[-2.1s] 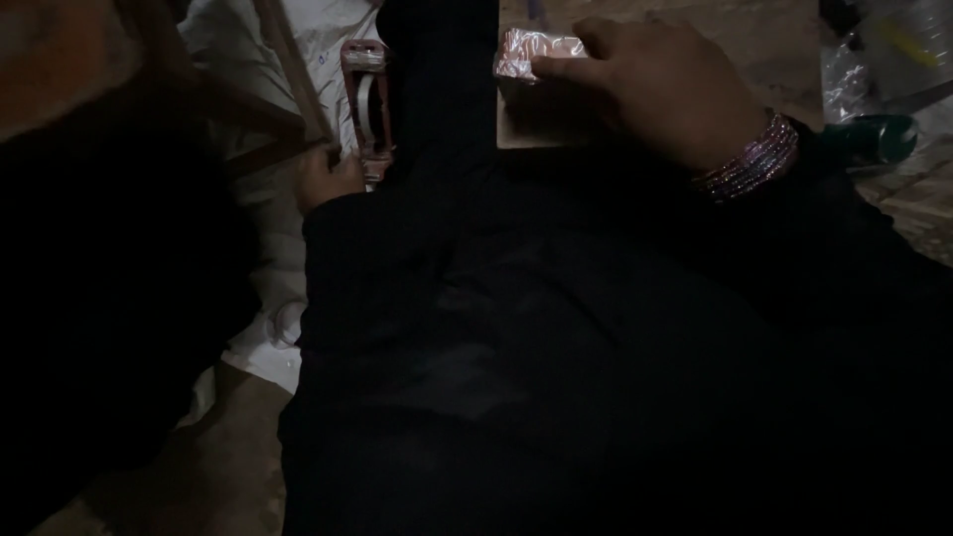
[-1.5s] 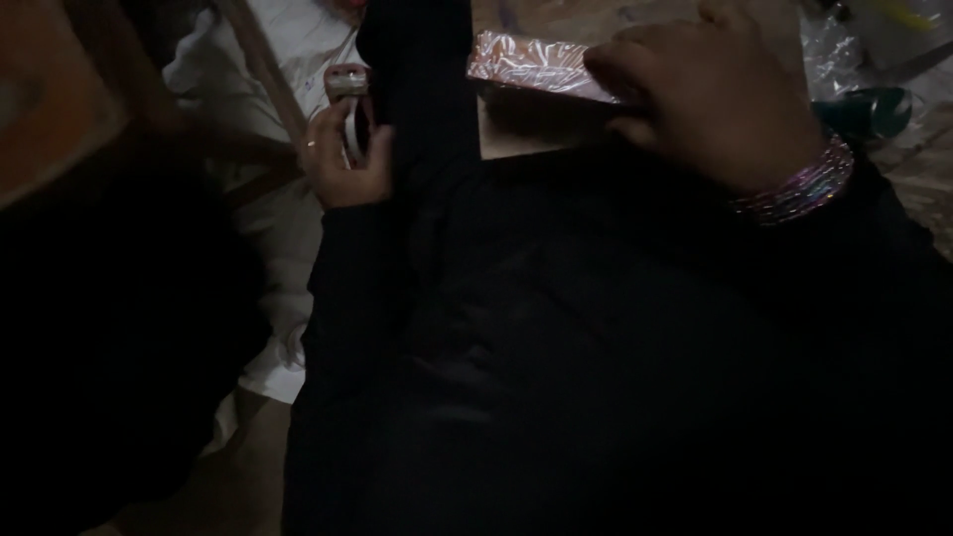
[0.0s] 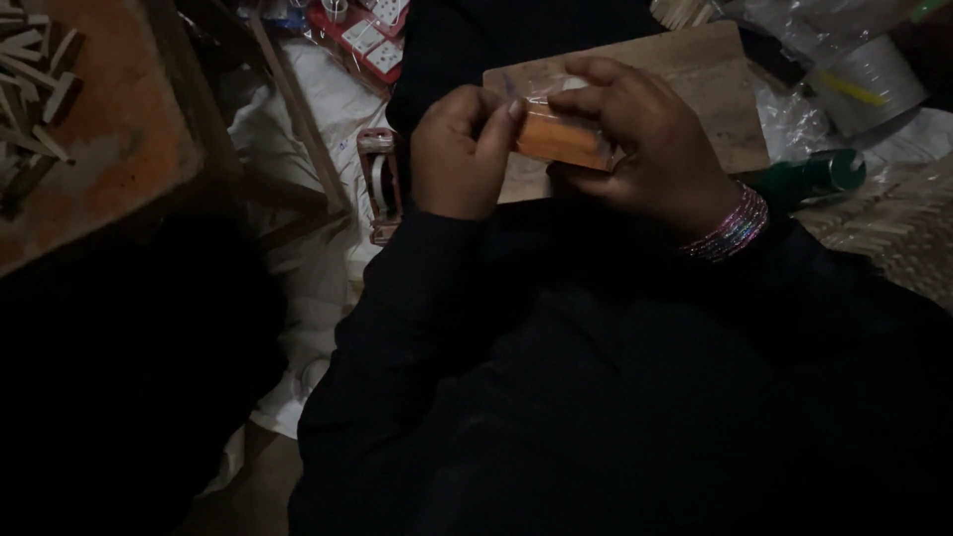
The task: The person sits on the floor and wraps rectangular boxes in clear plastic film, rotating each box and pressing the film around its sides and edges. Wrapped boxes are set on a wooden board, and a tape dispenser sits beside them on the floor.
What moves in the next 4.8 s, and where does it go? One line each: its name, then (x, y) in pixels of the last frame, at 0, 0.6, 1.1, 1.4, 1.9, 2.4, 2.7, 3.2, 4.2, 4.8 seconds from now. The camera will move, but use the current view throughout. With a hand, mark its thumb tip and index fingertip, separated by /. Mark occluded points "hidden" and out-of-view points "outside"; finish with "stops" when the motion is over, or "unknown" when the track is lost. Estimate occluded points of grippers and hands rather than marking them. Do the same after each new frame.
orange box wrapped in clear film: (557, 134) (553, 137) (554, 148) (557, 142) (556, 144) (549, 138) (532, 135) (526, 130) (514, 133) (534, 121)
left hand: (515, 105)/(506, 122) (501, 109)/(492, 105) (518, 112)/(513, 106) (522, 110)/(519, 93) (520, 116)/(525, 103) (521, 125)/(509, 113) (485, 112)/(480, 104) (476, 125)/(465, 115) (471, 115)/(464, 120) (494, 125)/(496, 128)
right hand: (558, 174)/(558, 100) (553, 188)/(555, 109) (562, 182)/(549, 97) (551, 173)/(541, 86) (546, 167)/(531, 92) (545, 168)/(521, 95) (534, 172)/(505, 109) (525, 163)/(500, 108) (512, 165)/(492, 105) (514, 146)/(498, 94)

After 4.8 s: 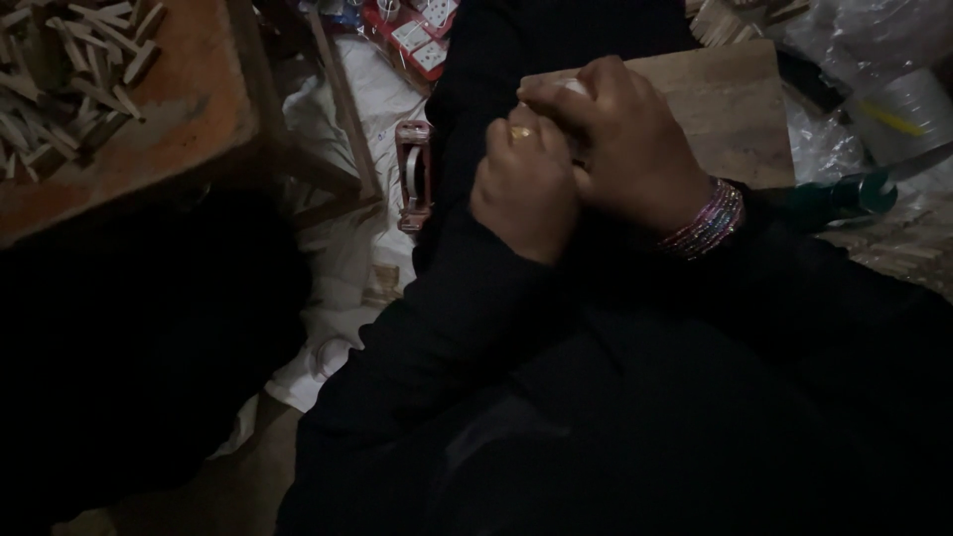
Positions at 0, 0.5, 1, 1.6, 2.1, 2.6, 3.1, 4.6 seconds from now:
orange box wrapped in clear film: (563, 122) (557, 115) (564, 141) (572, 179) (575, 178) (586, 169) (569, 169) (562, 164)
left hand: (524, 122)/(526, 126) (552, 170)/(551, 147) unknown
right hand: (541, 144)/(531, 92) (558, 155)/(536, 110) (566, 173)/(555, 137) (590, 176)/(592, 157) (591, 184)/(595, 162) (591, 179)/(595, 151) (578, 201)/(564, 167) (561, 201)/(541, 112)

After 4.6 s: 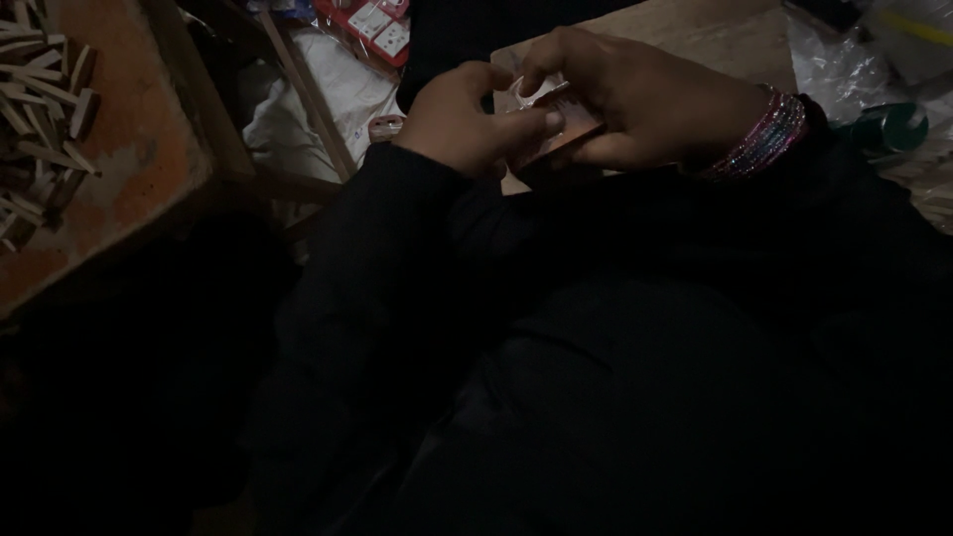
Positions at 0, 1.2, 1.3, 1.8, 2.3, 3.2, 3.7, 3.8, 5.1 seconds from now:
orange box wrapped in clear film: (548, 122) (539, 72) (530, 72) (564, 56) (549, 96) (544, 120) (574, 109) (575, 106) hidden
left hand: (554, 119)/(507, 79) (550, 169)/(489, 96) (567, 176)/(493, 89) (559, 123)/(523, 62) (548, 139)/(536, 130) (548, 134)/(537, 130) (564, 117)/(542, 124) (567, 116)/(545, 120) (403, 192)/(397, 203)
right hand: (553, 163)/(513, 67) (546, 132)/(546, 49) (564, 109)/(557, 57) (576, 67)/outside (552, 68)/(548, 52) (545, 83)/(515, 85) (552, 154)/(530, 95) (551, 152)/(529, 92) unknown

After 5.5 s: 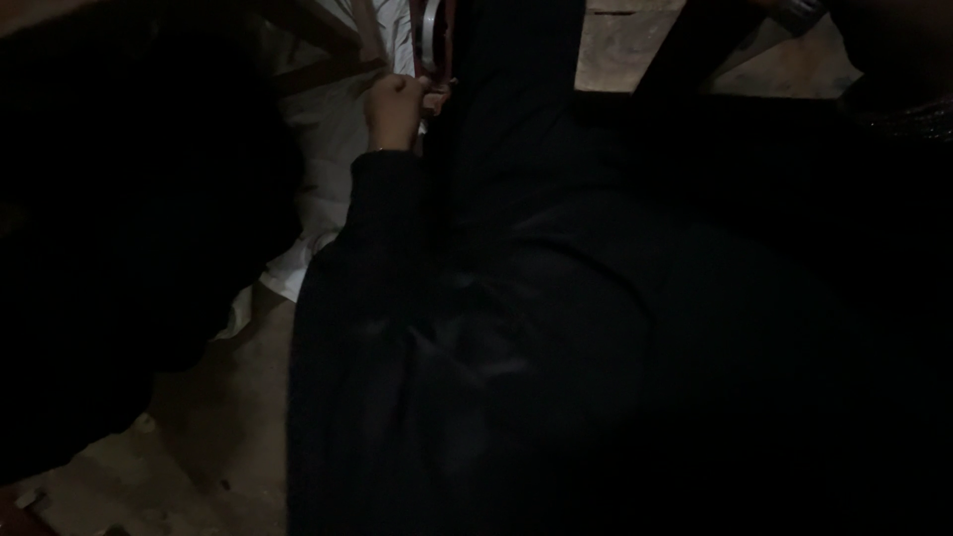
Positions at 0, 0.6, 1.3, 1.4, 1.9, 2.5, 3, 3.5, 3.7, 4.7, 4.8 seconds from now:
strip of clear tape: hidden hidden (491, 92) (556, 98) hidden hidden hidden hidden hidden hidden hidden
left hand: (433, 53)/(436, 85) (425, 108)/(423, 120) (480, 78)/(484, 64) (542, 95)/(550, 90) (654, 28)/(655, 30) outside outside (676, 9)/outside (669, 56)/outside outside outside

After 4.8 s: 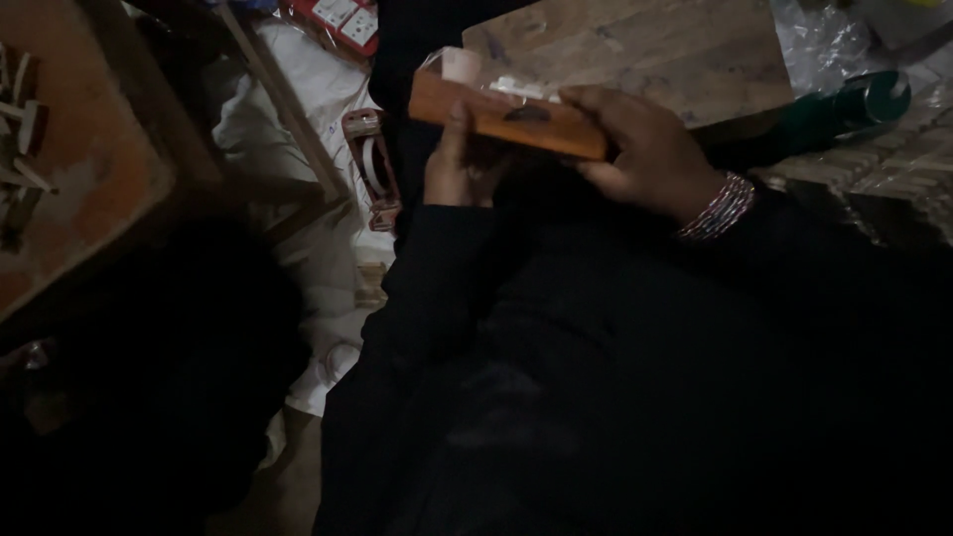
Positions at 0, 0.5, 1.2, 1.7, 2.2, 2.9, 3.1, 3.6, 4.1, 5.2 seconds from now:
orange box wrapped in clear film: (506, 112) (522, 95) (613, 95) (615, 95) (618, 90) (510, 102) (504, 104) (502, 106) (499, 103) (563, 103)
left hand: (454, 104)/(480, 108) (335, 235)/(304, 208) (388, 195)/(381, 197) (388, 190)/(392, 198) (405, 226)/(408, 231) (390, 195)/(391, 198) (475, 165)/(467, 176) (532, 121)/(513, 144) (521, 135)/(515, 143) (323, 239)/(310, 223)
right hand: (576, 168)/(567, 89) (576, 134)/(565, 84) (619, 111)/(635, 80) (618, 111)/(629, 85) (616, 110)/(628, 80) (559, 165)/(572, 98) (548, 175)/(568, 115) (542, 179)/(566, 133) (545, 168)/(539, 94) (631, 141)/(614, 73)

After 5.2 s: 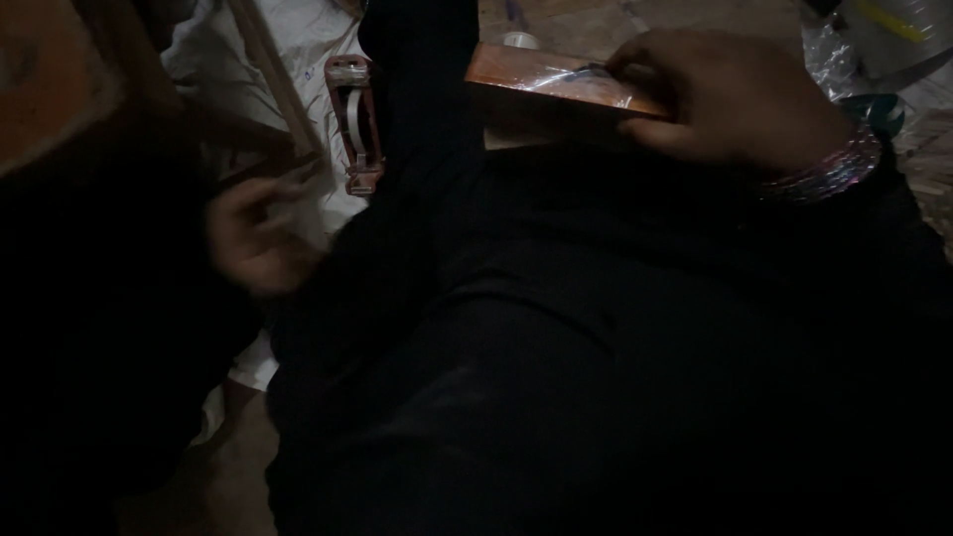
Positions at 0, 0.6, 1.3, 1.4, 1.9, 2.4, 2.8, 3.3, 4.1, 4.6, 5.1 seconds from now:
orange box wrapped in clear film: (566, 83) (557, 72) (572, 75) (571, 76) (538, 63) (531, 66) (535, 67) (540, 68) (521, 75) (536, 67) (577, 80)
left hand: (293, 198)/(277, 179) (349, 169)/(343, 163) (352, 169)/(361, 184) (361, 192)/(365, 209) (360, 195)/(351, 196) (402, 143)/(396, 149) (522, 61)/(501, 83) (540, 63)/(505, 78) (528, 103)/(520, 99) (489, 101)/(453, 96) (321, 165)/(306, 153)
right hand: (629, 132)/(620, 60) (592, 107)/(609, 54) (591, 99)/(631, 70) (590, 101)/(630, 73) (577, 101)/(596, 44) (567, 108)/(580, 50) (555, 113)/(587, 60) (555, 112)/(566, 31) (553, 122)/(560, 59) (587, 115)/(577, 42) (635, 121)/(619, 56)

